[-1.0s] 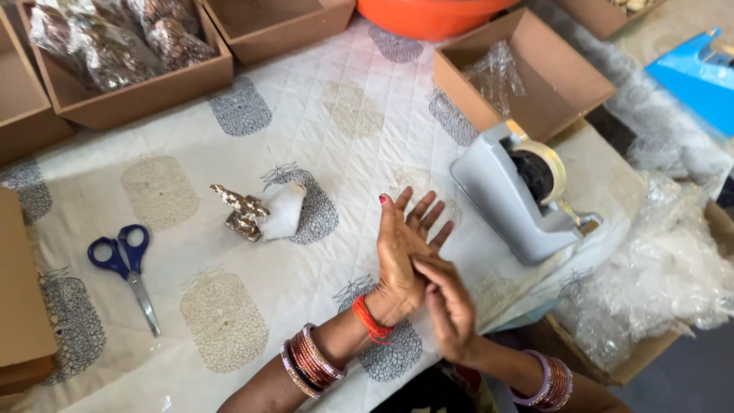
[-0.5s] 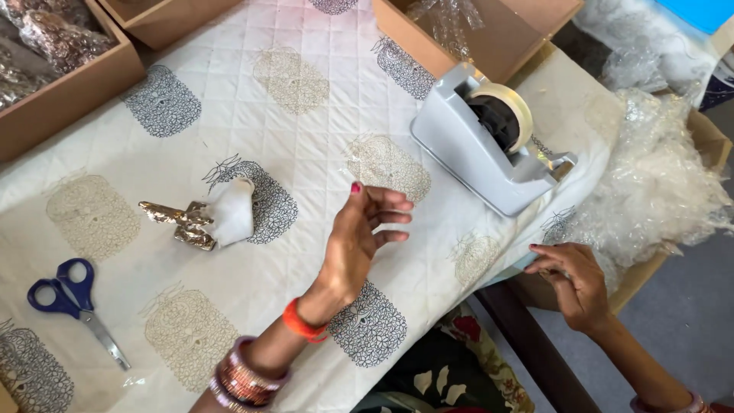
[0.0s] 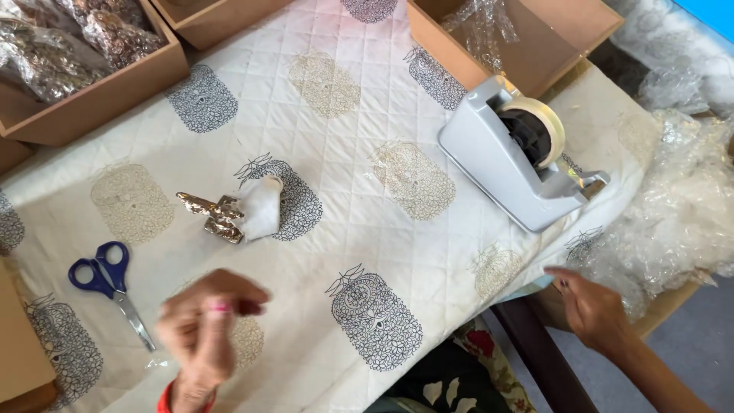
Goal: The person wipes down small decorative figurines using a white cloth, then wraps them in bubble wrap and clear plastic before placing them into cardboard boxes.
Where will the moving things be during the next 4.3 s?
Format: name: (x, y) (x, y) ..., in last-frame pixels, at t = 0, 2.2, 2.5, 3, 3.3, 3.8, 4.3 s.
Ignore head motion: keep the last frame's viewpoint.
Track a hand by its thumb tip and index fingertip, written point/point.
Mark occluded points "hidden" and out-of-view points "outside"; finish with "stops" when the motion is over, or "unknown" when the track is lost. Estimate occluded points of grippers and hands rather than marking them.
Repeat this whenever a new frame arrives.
bubble wrap piece: hidden hidden hidden outside (703, 310) (651, 295) (645, 292)
heap of plastic wrap scraps: (671, 212) (671, 212) (671, 212) (671, 212) (671, 212) (703, 257) (692, 264)
right hand: (570, 284)/(555, 267) (617, 329)/(613, 313) (610, 338)/(604, 309) outside (732, 295)/(731, 278) (626, 305)/(644, 267) (701, 299)/outside

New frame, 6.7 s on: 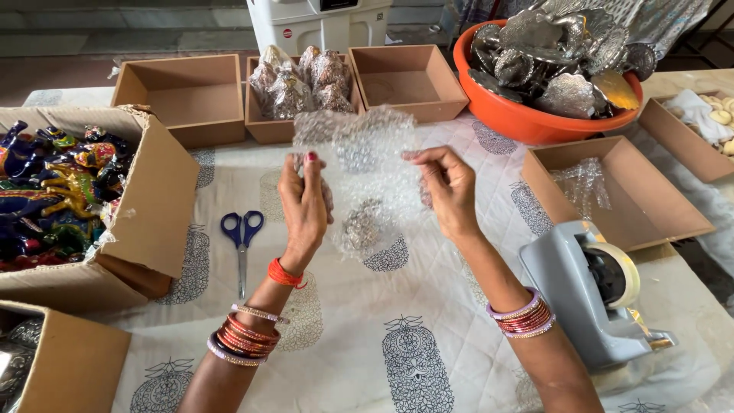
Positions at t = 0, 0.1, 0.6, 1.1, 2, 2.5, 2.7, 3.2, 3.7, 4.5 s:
bubble wrap piece: (358, 178) (351, 186) (353, 208) (354, 212) (362, 228) (360, 225) (361, 227) (362, 229) (366, 234) (360, 242)
left hand: (313, 156)/(321, 167) (306, 166)/(317, 177) (305, 191)/(316, 200) (304, 189)/(316, 199) (313, 196)/(312, 221) (322, 218)/(330, 225) (337, 225)/(325, 220) (328, 209)/(329, 200) (324, 222)/(329, 208) (316, 256)/(344, 210)
right hand: (423, 159)/(425, 159) (414, 165)/(401, 161) (393, 186)/(383, 170) (394, 186)/(386, 173) (404, 195)/(393, 173) (388, 214)/(378, 196) (389, 217)/(379, 199) (397, 228)/(389, 174) (399, 236)/(379, 192) (389, 250)/(377, 214)

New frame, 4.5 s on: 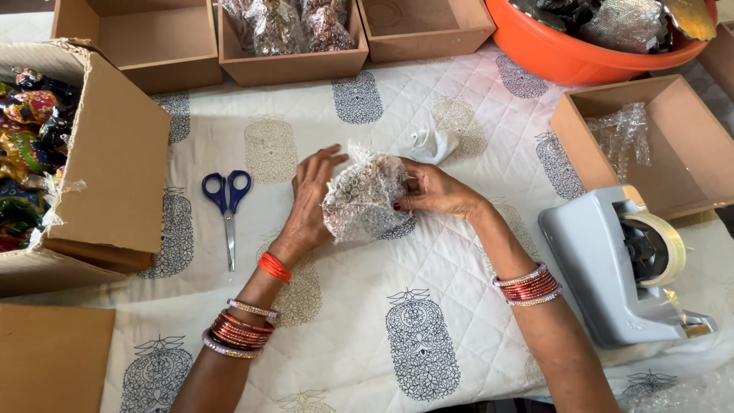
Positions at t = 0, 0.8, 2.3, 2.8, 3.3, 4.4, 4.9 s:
bubble wrap piece: (365, 197) (366, 188) outside outside hidden hidden hidden
left hand: (316, 212)/(347, 161) (354, 243)/(350, 178) (365, 294)/(395, 284) outside outside outside (675, 392)/(704, 397)
right hand: (398, 206)/(384, 164) (377, 221)/(387, 127) outside outside outside outside outside

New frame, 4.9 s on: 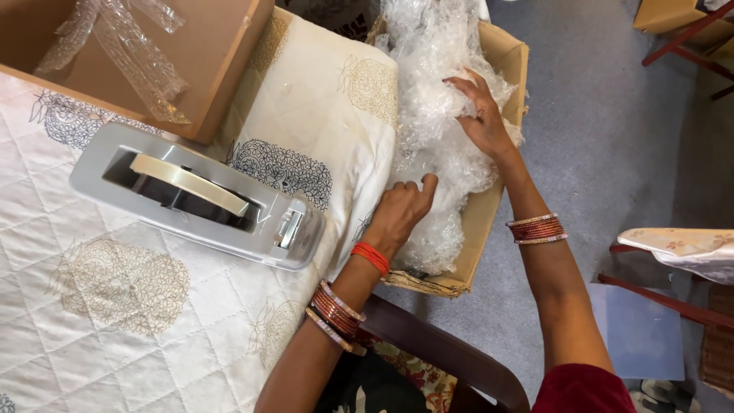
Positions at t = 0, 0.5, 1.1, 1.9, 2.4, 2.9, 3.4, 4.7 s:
clear plastic sheet: hidden (459, 195) (413, 203) outside outside outside outside outside
heap of plastic wrap scraps: (442, 126) (460, 115) (446, 166) (446, 166) hidden hidden hidden hidden
left hand: (412, 196)/(423, 183) (456, 186)/(476, 168) (162, 116)/(105, 48) unknown
right hand: (456, 120)/(443, 85) (437, 198)/(436, 131) (445, 221)/(426, 185) outside outside outside outside outside

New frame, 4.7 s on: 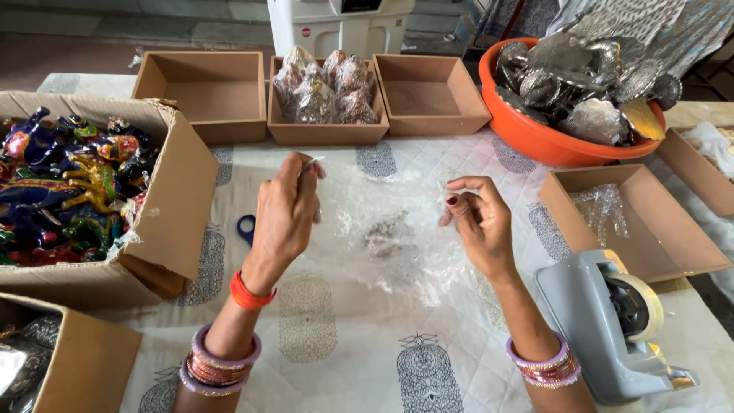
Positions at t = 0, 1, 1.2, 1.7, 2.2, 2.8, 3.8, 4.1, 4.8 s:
clear plastic sheet: (390, 235) (362, 225) (380, 257) (382, 266) (380, 247) (368, 250) (409, 228) (418, 219) (383, 242)
left hand: (308, 164)/(319, 173) (292, 179)/(289, 144) (396, 223)/(389, 194) (391, 234)/(375, 232) (367, 227)/(360, 204) (349, 182)/(353, 190) (350, 190)/(364, 198) (357, 194)/(363, 200) (329, 195)/(332, 197)
right hand: (452, 194)/(453, 183) (435, 223)/(444, 177) (424, 239)/(425, 192) (447, 202)/(454, 175) (426, 227)/(426, 201) (418, 242)/(416, 206) (483, 189)/(479, 191) (488, 165)/(486, 172) (424, 163)/(422, 164)

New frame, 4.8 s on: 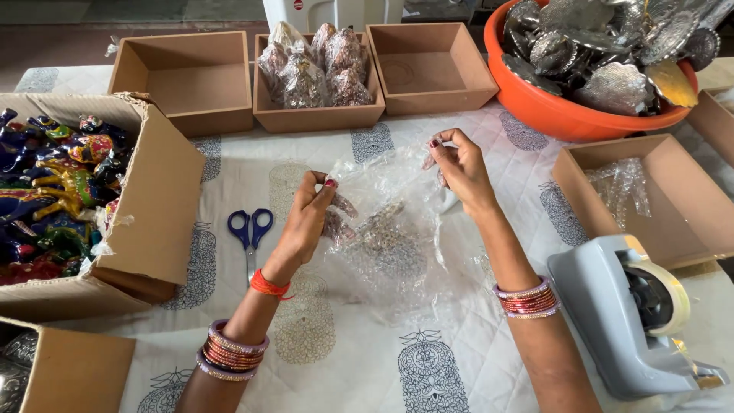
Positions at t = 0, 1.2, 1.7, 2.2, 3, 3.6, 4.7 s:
small metallic figurine: (378, 231) (378, 231) (378, 231) (370, 218) (375, 224) (380, 222) (356, 213)
clear plastic sheet: (390, 229) (401, 255) (421, 240) (405, 238) (394, 243) (394, 239) (360, 213)
left hand: (332, 183)/(336, 185) (345, 192)/(350, 181) (382, 204)/(376, 179) (390, 235)/(375, 197) (362, 240)/(326, 154) (346, 239)/(329, 161) (355, 201)/(349, 179)
right hand: (431, 145)/(430, 146) (422, 168)/(431, 151) (421, 253)/(427, 194) (418, 267)/(422, 207) (404, 251)/(424, 176) (391, 245)/(391, 178) (368, 251)/(381, 221)

